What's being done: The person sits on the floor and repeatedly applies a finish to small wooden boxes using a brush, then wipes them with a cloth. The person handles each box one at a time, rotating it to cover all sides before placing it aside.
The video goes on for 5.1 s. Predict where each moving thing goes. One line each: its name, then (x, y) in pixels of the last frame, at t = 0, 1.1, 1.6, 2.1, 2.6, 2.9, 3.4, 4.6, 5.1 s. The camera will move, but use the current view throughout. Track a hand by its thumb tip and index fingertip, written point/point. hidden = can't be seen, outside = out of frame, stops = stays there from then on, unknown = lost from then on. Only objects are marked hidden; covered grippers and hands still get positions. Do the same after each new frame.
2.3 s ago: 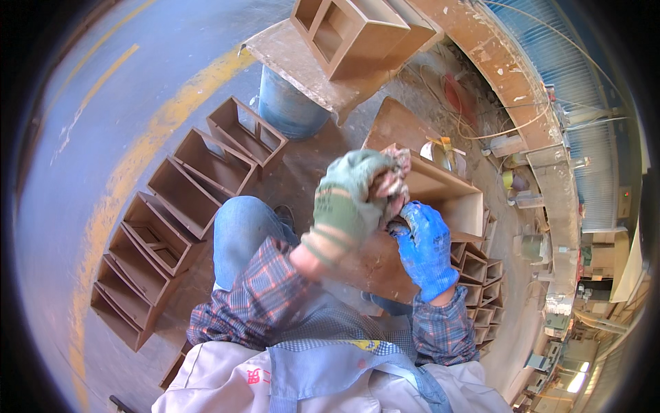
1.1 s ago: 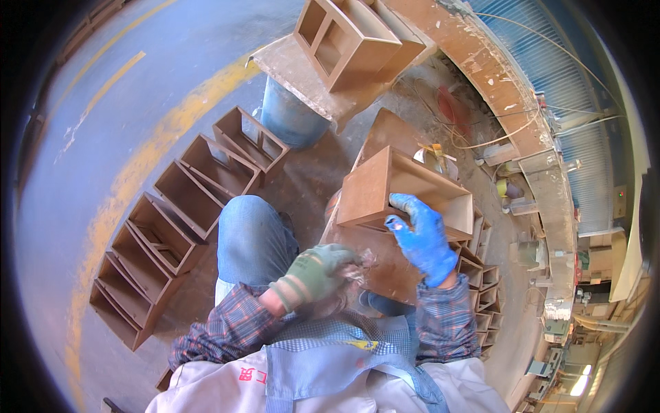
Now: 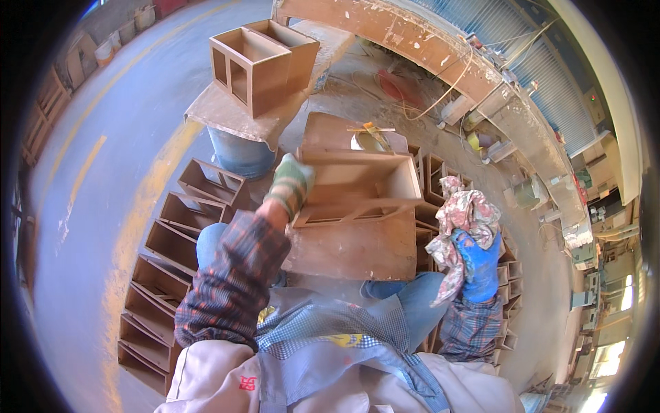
brown wooden box: (356, 188) (351, 218) (384, 202) (389, 199) (380, 206) (368, 214) (250, 210) (146, 404) (142, 393)
crumpled stained cloth: (460, 225) (403, 251) (432, 224) (418, 230) (434, 237) (421, 190) (391, 193) stops
left hand: (314, 172)/(301, 161) (316, 250)/(291, 220) (306, 262)/(284, 224) (303, 261)/(281, 226) (302, 256)/(284, 220) (305, 241)/(283, 212) (168, 255)/(168, 235) (169, 410)/(174, 408) (163, 400)/(167, 398)
right hand: (460, 233)/(468, 202) (412, 263)/(392, 245) (432, 226)/(417, 215) (423, 228)/(405, 225) (433, 232)/(419, 219) (417, 186)/(415, 175) (416, 177)/(427, 164) (387, 166)/(387, 156) (382, 191)/(383, 181)

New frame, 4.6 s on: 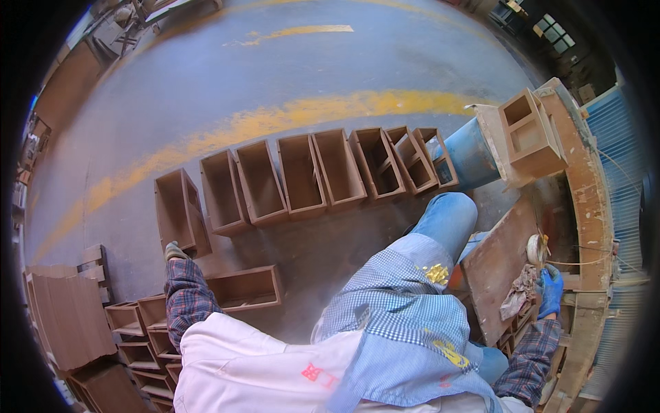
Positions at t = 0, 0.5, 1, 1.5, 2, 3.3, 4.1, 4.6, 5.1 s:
brown wooden box: (181, 214) (193, 203) (193, 203) hidden hidden hidden hidden hidden hidden
brown wooden box: (529, 134) (529, 134) (529, 134) (528, 136) (517, 138) (521, 259) (509, 261) stops
yellow-handled paintbrush: (543, 248) (543, 248) (543, 248) (543, 248) (543, 248) (538, 249) (552, 258) (545, 259) (563, 279)
left hand: (172, 239)/(177, 243) (180, 227)/(183, 229) (398, 131)/(389, 109) (542, 152)/(551, 131) (530, 144)/(528, 134) (528, 265)/(543, 234) (519, 257)/(530, 226) (518, 255)/(530, 226) (523, 253)/(524, 226)
right hand: (542, 270)/(544, 265) (538, 279)/(539, 275) (518, 293)/(526, 290) (512, 295)/(525, 286) (531, 300)/(537, 296) (530, 255)/(534, 259) (547, 256)/(548, 259) (543, 257)/(541, 261) (560, 286)/(561, 284)

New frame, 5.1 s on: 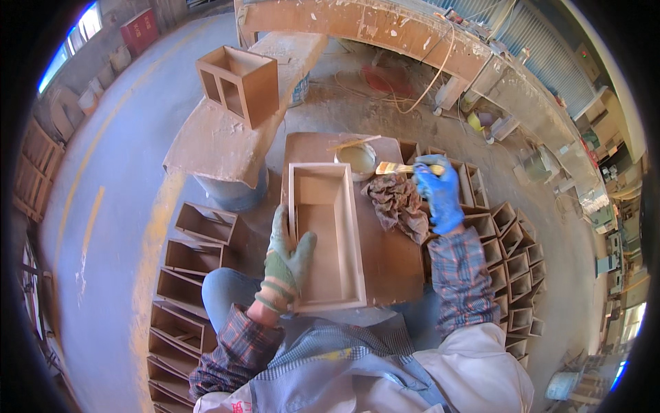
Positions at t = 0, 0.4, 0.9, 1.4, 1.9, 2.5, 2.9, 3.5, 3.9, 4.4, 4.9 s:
yellow-handled paintbrush: (406, 168) (407, 279) (392, 231) (381, 173) (380, 170) (331, 149) (379, 150) (360, 147) (377, 168) (383, 201) (392, 239)
right hand: (417, 169)/(417, 164) (426, 278)/(421, 262) (404, 229)/(403, 220) (394, 172)/(393, 166) (396, 167)/(395, 163) (341, 144)/(340, 140) (389, 144)/(388, 142) (369, 132)/(371, 139) (389, 159)/(388, 161) (395, 196)/(394, 196) (405, 231)/(403, 232)

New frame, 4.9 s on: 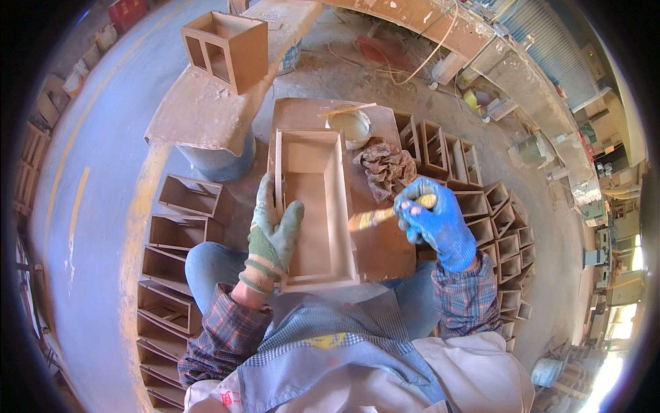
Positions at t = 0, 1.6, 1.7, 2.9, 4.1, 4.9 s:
brown wooden box: (313, 209) (309, 210) (310, 211) (333, 223) (325, 196) (326, 206)
yellow-handled paintbrush: (390, 213) (393, 299) (393, 299) (361, 291) (391, 285) (431, 234)
left hand: (297, 207)/(271, 178) (293, 197)/(268, 170) (295, 197)/(268, 169) (339, 279)/(339, 273) (278, 179)/(286, 163) (286, 191)/(289, 170)
right hand: (403, 204)/(401, 205) (397, 302)/(398, 291) (401, 301)/(402, 290) (375, 316)/(380, 293) (414, 314)/(416, 289) (449, 264)/(445, 244)

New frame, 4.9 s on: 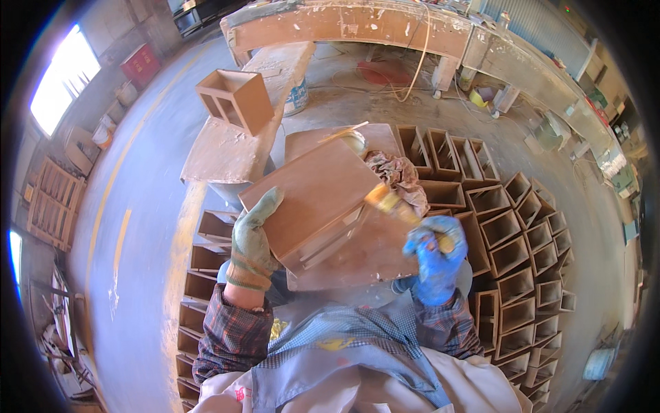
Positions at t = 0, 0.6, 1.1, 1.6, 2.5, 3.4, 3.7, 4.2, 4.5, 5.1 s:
brown wooden box: (311, 204) (308, 205) (305, 208) (309, 207) (309, 208) (309, 209) (308, 207) (312, 213) (306, 221) (317, 214)
yellow-handled paintbrush: (406, 215) (437, 220) (436, 216) (405, 187) (406, 236) (405, 230) (405, 249) (447, 233) (428, 188) (360, 147)
left hand: (275, 194)/(281, 182) (325, 187)/(328, 181) (380, 211)/(360, 206) (315, 243)/(298, 230) (315, 243)/(300, 233) (313, 241)/(298, 234) (313, 237)/(300, 220) (304, 192)/(298, 183) (290, 210)/(276, 211) (300, 214)/(284, 224)
right hand: (427, 238)/(426, 224) (456, 226)/(451, 226) (458, 222)/(452, 215) (416, 188)/(417, 186) (419, 229)/(421, 232) (413, 225)/(415, 228) (415, 246)/(417, 245) (462, 237)/(461, 227) (440, 189)/(439, 180) (355, 143)/(360, 144)

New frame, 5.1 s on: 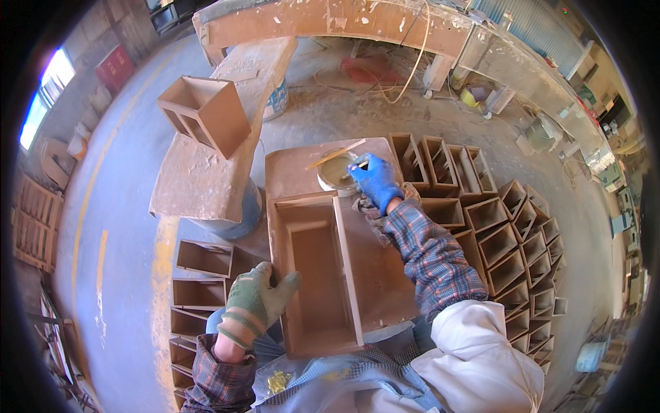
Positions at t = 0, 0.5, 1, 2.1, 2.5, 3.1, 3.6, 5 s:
yellow-handled paintbrush: (356, 169) (387, 186) (399, 312) (372, 192) (392, 223) (399, 321) (395, 308) (397, 308)
left hand: (295, 276)/(275, 282) (295, 274)/(276, 280) (293, 269)/(278, 275) (294, 273)/(277, 276) (294, 273)/(277, 276) (294, 272)/(278, 275) (293, 267)/(276, 271) (287, 265)/(274, 273)
right hand: (350, 165)/(355, 165) (389, 188)/(390, 185) (417, 317)/(410, 300) (383, 188)/(381, 189) (409, 218)/(404, 214) (413, 325)/(410, 314) (406, 318)/(404, 306) (416, 307)/(409, 300)

